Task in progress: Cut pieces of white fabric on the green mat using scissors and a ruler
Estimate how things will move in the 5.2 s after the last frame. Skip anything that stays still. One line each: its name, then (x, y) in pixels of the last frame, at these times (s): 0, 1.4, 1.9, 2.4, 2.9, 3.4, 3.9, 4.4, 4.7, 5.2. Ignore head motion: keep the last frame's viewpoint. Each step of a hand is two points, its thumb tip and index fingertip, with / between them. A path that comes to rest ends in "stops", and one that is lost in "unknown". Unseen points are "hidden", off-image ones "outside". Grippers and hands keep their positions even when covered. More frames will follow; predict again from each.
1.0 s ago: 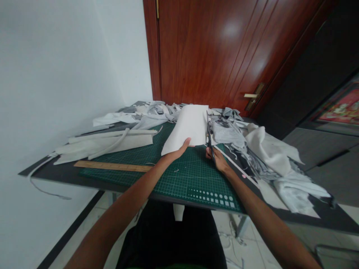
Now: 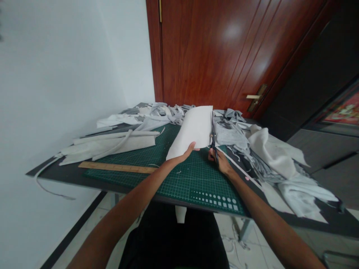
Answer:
black scissors: (214, 140) (215, 139) (215, 139) (215, 138) (215, 138) (220, 137) (226, 134) stops
flat white fabric rectangle: (194, 130) hidden (194, 130) (194, 129) (194, 129) (197, 133) (201, 136) stops
right hand: (211, 149)/(212, 158) (211, 149)/(213, 160) (212, 149)/(214, 159) (212, 149)/(215, 160) (212, 148)/(216, 159) (214, 148)/(218, 158) (219, 146)/(220, 154) stops

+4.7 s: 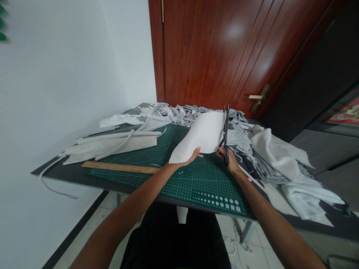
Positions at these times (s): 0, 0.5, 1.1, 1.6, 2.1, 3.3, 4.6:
flat white fabric rectangle: (201, 135) (202, 136) (202, 136) (203, 136) (199, 132) (199, 134) (193, 132)
left hand: (202, 150)/(203, 156) (201, 152)/(202, 158) (202, 152)/(203, 158) (202, 151)/(203, 158) (199, 147)/(201, 153) (202, 151)/(203, 157) (194, 140)/(199, 150)

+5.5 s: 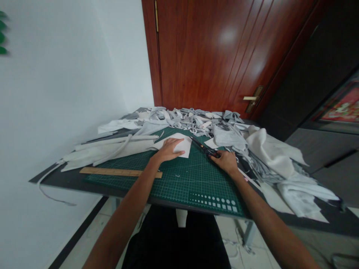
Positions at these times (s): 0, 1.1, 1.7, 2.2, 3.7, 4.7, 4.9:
black scissors: (205, 149) (209, 146) (205, 147) (214, 136) hidden (278, 137) (266, 135)
flat white fabric rectangle: (175, 145) (157, 117) (170, 134) stops
left hand: (183, 153)/(184, 142) (141, 106)/(143, 108) (178, 132)/(180, 139) (182, 136)/(183, 139) (192, 142)/(192, 143) (181, 132)/(184, 132) (183, 132)/(186, 135)
right hand: (210, 155)/(216, 158) (213, 153)/(217, 157) (210, 155)/(215, 157) (215, 146)/(218, 153) unknown

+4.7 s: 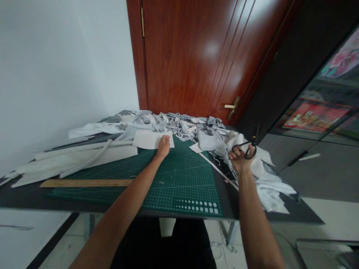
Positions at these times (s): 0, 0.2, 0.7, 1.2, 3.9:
black scissors: (251, 143) (243, 141) (223, 141) (207, 144) (213, 139)
left hand: (167, 138)/(170, 138) (168, 138)/(172, 141) (174, 143)/(175, 143) (181, 149)/(175, 152) (184, 134)/(183, 131)
right hand: (252, 142)/(241, 150) (242, 140)/(232, 149) (216, 143)/(212, 151) (202, 149)/(204, 159) (206, 148)/(206, 158)

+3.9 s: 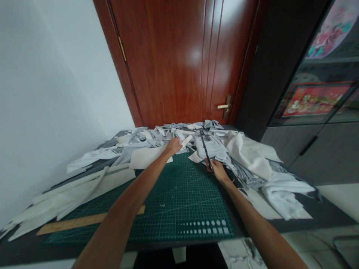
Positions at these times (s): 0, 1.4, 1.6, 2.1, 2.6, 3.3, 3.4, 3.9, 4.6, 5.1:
black scissors: (206, 152) (196, 158) (196, 167) stops
curled white fabric piece: (187, 140) (174, 159) (174, 162) (174, 161) (197, 154) (188, 162) (185, 166) (179, 188) (177, 189) (180, 189)
thin white fabric strip: hidden (182, 170) (182, 174) (180, 147) (184, 151) stops
left hand: (182, 145)/(180, 142) (178, 164)/(181, 163) (179, 172)/(181, 171) (176, 167)/(179, 169) (189, 187)/(195, 192) (158, 163)/(164, 157) (162, 168)/(169, 162) (176, 190)/(180, 192) (162, 188)/(164, 188) (161, 188)/(174, 187)
right hand: (205, 158)/(208, 167) (199, 161)/(202, 163) (180, 167)/(182, 160) (190, 147)/(188, 142) (196, 154)/(193, 148) (191, 161)/(186, 155) (186, 164)/(181, 160) (185, 188)/(180, 191) (189, 186)/(189, 189) (194, 181)/(186, 178)

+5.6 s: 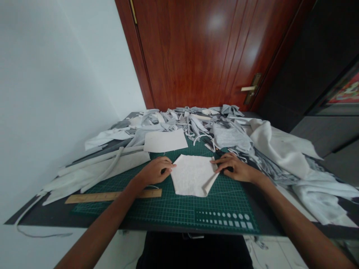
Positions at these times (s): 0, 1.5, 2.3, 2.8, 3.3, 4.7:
curled white fabric piece: (194, 176) (189, 176) (194, 182) (192, 180) (193, 180) (200, 180)
left hand: (169, 170)/(175, 170) (183, 182)/(189, 176) (183, 183)/(189, 184) (182, 180)/(191, 180) (183, 182)/(190, 180) (185, 185)/(179, 186)
right hand: (224, 171)/(215, 174) (234, 155)/(227, 156) (225, 161)/(218, 162) (223, 162)/(216, 162) (193, 195)/(180, 183) (209, 171)/(210, 171)

